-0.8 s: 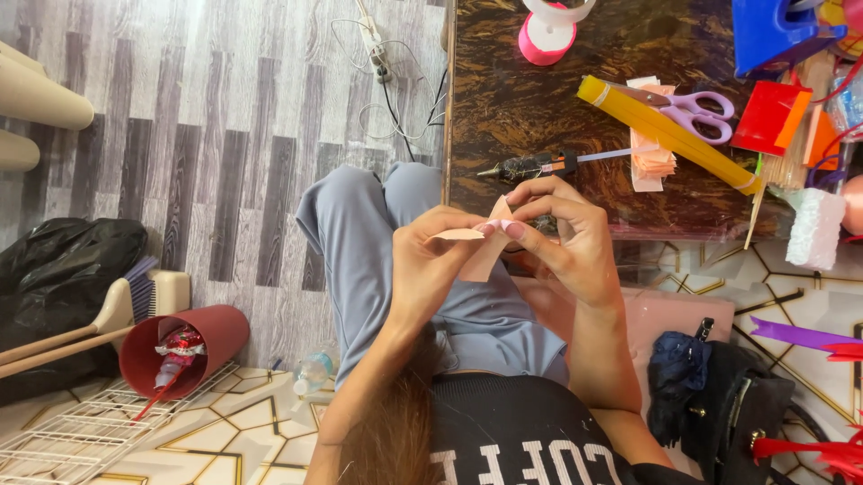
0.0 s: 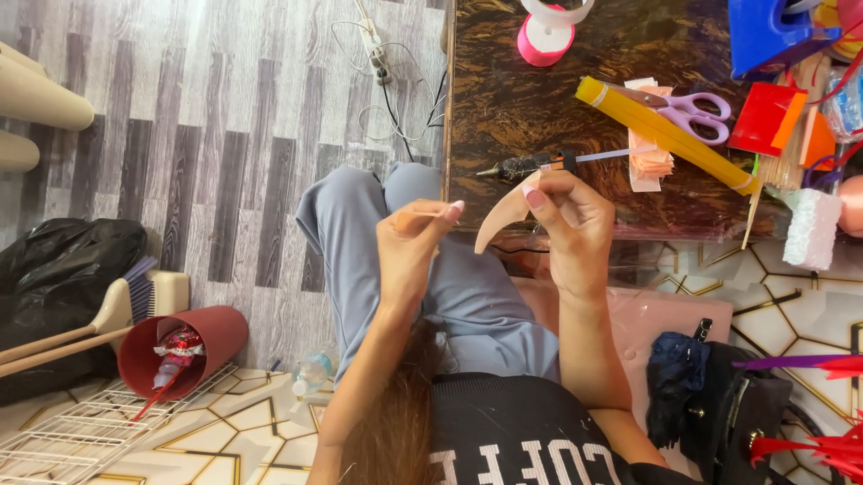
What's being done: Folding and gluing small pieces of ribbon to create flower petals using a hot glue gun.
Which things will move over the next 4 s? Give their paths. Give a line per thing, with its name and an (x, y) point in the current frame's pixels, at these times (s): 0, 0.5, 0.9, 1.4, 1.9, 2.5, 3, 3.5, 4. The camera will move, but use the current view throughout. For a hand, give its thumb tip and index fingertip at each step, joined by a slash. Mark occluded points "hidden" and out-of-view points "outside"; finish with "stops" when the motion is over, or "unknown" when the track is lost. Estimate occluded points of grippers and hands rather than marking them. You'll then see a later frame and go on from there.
peach ribbon piece: (506, 212) (499, 213) (488, 202) (503, 197) (508, 188) (519, 197) (519, 193) (528, 194) (520, 200)
peach ribbon piece: (427, 213) (448, 228) (435, 224) (453, 233) (458, 246) (460, 260) (461, 260) (464, 262) (461, 252)
left hand: (462, 207)/(457, 208) (486, 224)/(484, 221) (474, 214)/(471, 232) (485, 224)/(489, 228) (486, 237)/(494, 232) (495, 242)/(494, 231) (495, 239)/(496, 231) (497, 241)/(496, 234) (489, 244)/(490, 236)
right hand: (532, 191)/(532, 195) (520, 192)/(529, 172) (495, 234)/(488, 221) (490, 230)/(498, 223) (501, 223)/(510, 218) (507, 223)/(518, 218) (494, 233)/(555, 209) (494, 223)/(551, 201) (500, 217)/(547, 162)

